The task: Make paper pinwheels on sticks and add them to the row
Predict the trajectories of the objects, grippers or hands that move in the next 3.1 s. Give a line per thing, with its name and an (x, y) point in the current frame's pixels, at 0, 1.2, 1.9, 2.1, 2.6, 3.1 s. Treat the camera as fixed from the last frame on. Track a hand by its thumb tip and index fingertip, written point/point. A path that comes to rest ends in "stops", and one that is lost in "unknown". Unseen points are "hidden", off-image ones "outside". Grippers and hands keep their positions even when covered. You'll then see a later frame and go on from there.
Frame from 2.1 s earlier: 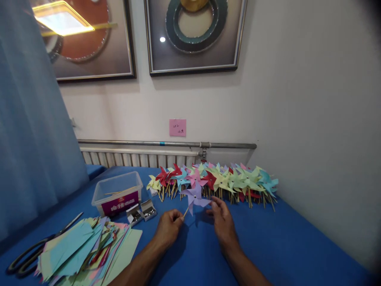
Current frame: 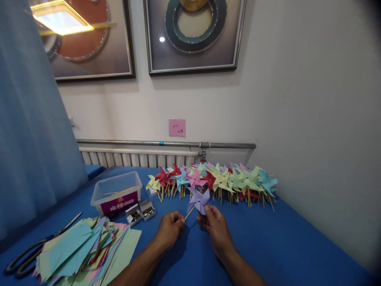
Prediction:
purple paper pinwheel on a stick: (198, 201) (199, 200) (200, 199) (202, 198) (198, 199) (168, 174)
left hand: (186, 219)/(184, 223) (187, 218)/(185, 222) (191, 224)/(188, 228) (190, 226)/(189, 229) (187, 226)/(188, 230) (161, 197)/(163, 200)
right hand: (203, 204)/(203, 209) (206, 203)/(204, 210) (191, 215)/(195, 223) (193, 214)/(195, 222) (191, 214)/(194, 224) (187, 219)/(187, 224)

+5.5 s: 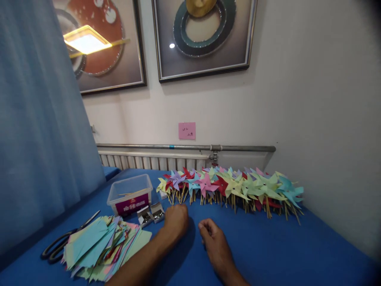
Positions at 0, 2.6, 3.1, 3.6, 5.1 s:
light blue pinwheel paper: (89, 238) (82, 243) (83, 241) (155, 223) (202, 224)
left hand: (185, 214)/(184, 214) (85, 250)/(87, 241) (79, 242)/(86, 238) (151, 211)/(151, 214) (198, 215)/(193, 220)

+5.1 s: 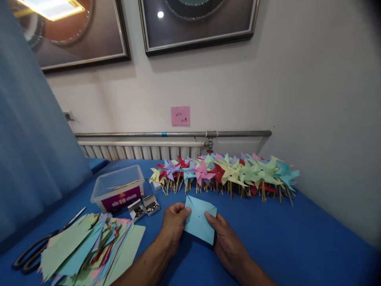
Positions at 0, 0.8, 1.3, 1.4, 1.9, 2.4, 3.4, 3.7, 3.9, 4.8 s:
left hand: (195, 207)/(190, 212) (189, 216)/(196, 216) (189, 217)/(200, 215) (189, 217)/(200, 215) (194, 213)/(194, 213) (199, 216)/(194, 219) (198, 215)/(190, 218) (197, 216)/(192, 220) stops
right hand: (204, 210)/(198, 207) (202, 212)/(197, 215) (202, 211)/(196, 213) (201, 212)/(195, 212) (202, 212)/(201, 212) (199, 215)/(197, 213) (203, 211)/(200, 215) (203, 210)/(200, 215) (198, 216)/(200, 214) (200, 219)/(201, 212)

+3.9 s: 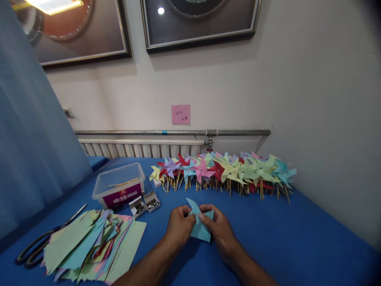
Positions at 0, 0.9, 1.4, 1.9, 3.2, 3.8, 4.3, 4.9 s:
light blue pinwheel paper: (199, 219) (200, 220) (200, 220) (200, 220) (191, 212) (195, 216) stops
left hand: (197, 215)/(193, 218) (199, 215)/(194, 217) (200, 215)/(194, 218) (201, 215)/(194, 220) (191, 203)/(184, 208) (196, 209)/(189, 215) stops
right hand: (199, 212)/(200, 210) (200, 215)/(201, 208) (201, 216)/(201, 208) (201, 215)/(202, 208) (199, 213)/(197, 209) (199, 211)/(202, 219) (198, 214)/(201, 220) (199, 211)/(202, 204)

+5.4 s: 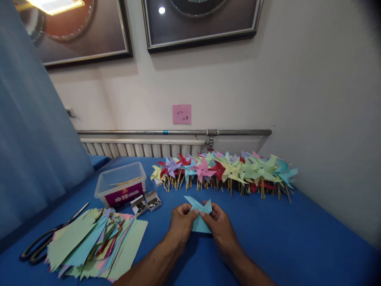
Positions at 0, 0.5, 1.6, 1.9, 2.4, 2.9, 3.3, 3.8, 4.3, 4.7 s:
light blue pinwheel paper: (199, 214) (200, 216) (192, 208) (194, 210) (194, 211) (199, 216) (201, 214) stops
left hand: (203, 208)/(195, 214) (203, 212)/(194, 214) (194, 206)/(187, 208) (197, 208)/(189, 209) (198, 208)/(190, 210) (203, 214)/(196, 215) (204, 215)/(196, 217) (203, 215)/(197, 219) stops
right hand: (200, 209)/(202, 203) (200, 211)/(202, 204) (198, 216)/(196, 219) (200, 212)/(201, 221) (199, 211)/(202, 213) (199, 211)/(196, 210) stops

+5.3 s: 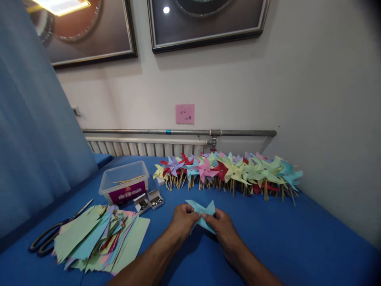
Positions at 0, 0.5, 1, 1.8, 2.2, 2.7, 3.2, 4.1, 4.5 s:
left hand: (203, 213)/(197, 216) (184, 204)/(184, 208) (156, 201)/(156, 201) (157, 195)/(157, 196) (179, 215)/(181, 218) (178, 218)/(183, 223) (179, 217)/(180, 219) (177, 209)/(177, 213) (176, 214)/(178, 216)

